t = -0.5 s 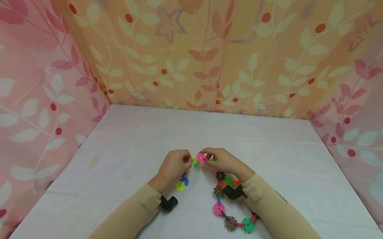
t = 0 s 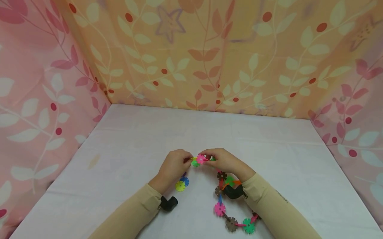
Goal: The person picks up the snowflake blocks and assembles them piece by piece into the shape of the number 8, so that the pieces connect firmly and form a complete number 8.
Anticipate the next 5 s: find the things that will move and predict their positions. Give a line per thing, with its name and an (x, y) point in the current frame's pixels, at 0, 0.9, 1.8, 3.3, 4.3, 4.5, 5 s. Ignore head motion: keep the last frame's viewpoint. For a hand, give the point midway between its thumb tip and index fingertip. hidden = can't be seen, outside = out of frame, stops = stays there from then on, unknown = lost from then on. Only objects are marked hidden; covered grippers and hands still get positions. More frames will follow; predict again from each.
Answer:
multicolored snowflake block assembly: (227, 185) (225, 186) (221, 188) (221, 190) stops
left hand: (191, 162) (192, 164) (193, 161) (194, 158) (197, 157) stops

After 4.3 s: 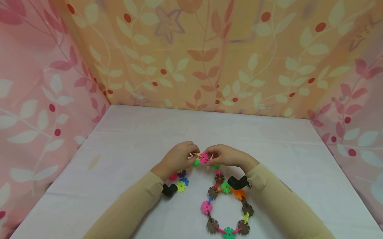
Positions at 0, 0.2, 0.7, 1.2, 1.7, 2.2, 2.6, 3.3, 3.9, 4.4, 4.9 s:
yellow snowflake block: (197, 155) (199, 158) (198, 156) (180, 141) (197, 153) (197, 153) (200, 152) (203, 155) (205, 154) (212, 154) (212, 156)
left hand: (197, 157) (198, 159) (197, 157) (185, 145) (198, 155) (198, 156) (196, 158) (198, 158) (185, 163) (185, 165) (187, 167)
right hand: (204, 163) (204, 161) (203, 159) (209, 158) (207, 153) (207, 153) (206, 154) (206, 157) (207, 158) (214, 158) (213, 160)

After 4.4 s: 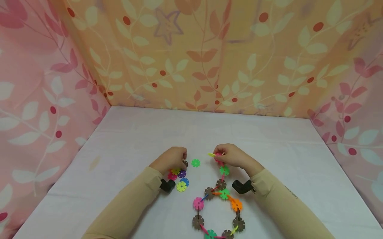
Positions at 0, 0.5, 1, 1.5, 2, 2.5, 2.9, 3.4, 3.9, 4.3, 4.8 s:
yellow snowflake block: (212, 155) (212, 156) (212, 156) (209, 156) (207, 157) (210, 154) (215, 156) (220, 158) (220, 157) stops
brown snowflake block: (185, 163) (188, 166) (203, 155) (202, 156) (202, 157) (204, 154) (210, 155) stops
green snowflake block: (196, 163) (196, 163) (196, 163) (196, 163) (196, 163) (196, 163) (196, 163) (204, 155) (207, 154) stops
left hand: (185, 166) (187, 167) (201, 156) (200, 156) (200, 158) (198, 159) (195, 165) (202, 158) stops

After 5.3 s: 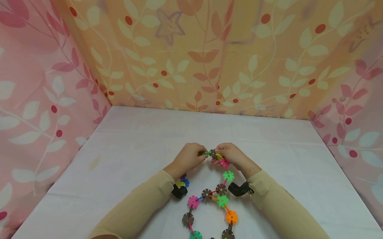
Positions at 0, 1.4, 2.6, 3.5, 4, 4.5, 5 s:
yellow snowflake block: (219, 157) (226, 163) hidden hidden hidden (224, 161) (230, 163)
brown snowflake block: (213, 153) hidden hidden hidden hidden (218, 158) (224, 160)
yellow snowflake block: (176, 171) (176, 171) (204, 152) (206, 153) (208, 153) (206, 154) (212, 152)
left hand: (207, 157) (189, 162) (203, 153) (205, 152) (205, 153) (203, 153) (185, 171)

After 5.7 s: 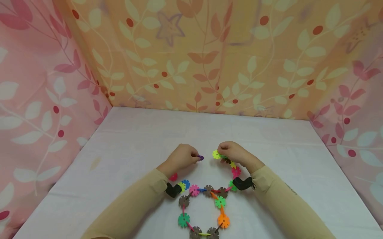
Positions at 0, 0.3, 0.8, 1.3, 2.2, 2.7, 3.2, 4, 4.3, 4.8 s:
multicolored snowflake block assembly: (219, 195) (218, 194) (217, 195) (214, 197) (213, 198) (207, 202) (208, 201) (213, 200) (215, 197) (215, 191)
yellow snowflake block: (233, 165) (232, 165) (230, 164) (228, 166) (230, 169) (226, 173) (227, 172) (234, 175) (236, 172) (234, 166)
brown snowflake block: (228, 161) (226, 159) (224, 159) (223, 161) (226, 162) (223, 166) (224, 164) (232, 168) (235, 166) (233, 160)
green snowflake block: (223, 157) (221, 155) (219, 154) (218, 157) (221, 158) (219, 162) (219, 160) (228, 164) (231, 163) hidden
yellow snowflake block: (217, 155) (215, 153) (213, 152) (214, 153) (215, 155) (214, 158) (214, 156) (222, 157) (225, 153) (223, 148)
purple snowflake block: (200, 158) (207, 153) (207, 153) (208, 153) (209, 154) (207, 156) (207, 154) (214, 159) (217, 156) (215, 151)
blue snowflake block: (186, 184) (186, 184) (186, 184) (186, 184) (186, 184) (186, 184) (186, 184) (187, 182) (190, 175) (206, 150)
left hand: (198, 162) (206, 157) (203, 158) (204, 158) (207, 157) (204, 159) (205, 157) (187, 185) (188, 177) (205, 151)
right hand: (218, 155) (217, 153) (215, 152) (213, 154) (214, 155) (212, 158) (212, 156) (217, 162) (219, 158) (217, 153)

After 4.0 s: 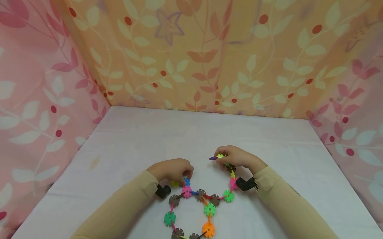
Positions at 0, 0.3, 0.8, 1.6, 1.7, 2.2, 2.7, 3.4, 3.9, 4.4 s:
multicolored snowflake block assembly: (212, 200) (214, 196) (214, 190) stops
yellow snowflake block: (233, 175) (235, 171) (234, 166) (233, 164) (233, 164) (232, 165) (231, 165) (233, 167) stops
brown snowflake block: (231, 167) (234, 165) (232, 160) (230, 159) (230, 159) hidden hidden (232, 162) stops
yellow snowflake block: (221, 156) (224, 153) (222, 148) (221, 146) (221, 146) hidden hidden (222, 148) hidden hidden
purple snowflake block: (213, 158) (216, 155) (214, 150) (213, 148) (213, 148) (213, 148) (212, 147) (217, 150) hidden hidden
blue snowflake block: (187, 181) (189, 175) (205, 149) (207, 148) stops
orange snowflake block: (170, 165) (170, 165) (170, 165) (170, 165) (170, 165) (170, 165) (170, 165) (170, 165) (171, 164) (200, 150)
left hand: (186, 184) (188, 177) (204, 150) (205, 148) (205, 148) (206, 149) (206, 147) (172, 167) (172, 163) (197, 154)
right hand: (216, 162) (218, 158) (216, 152) (215, 150) (215, 150) (213, 151) (213, 149) (212, 151) (212, 151) (209, 149)

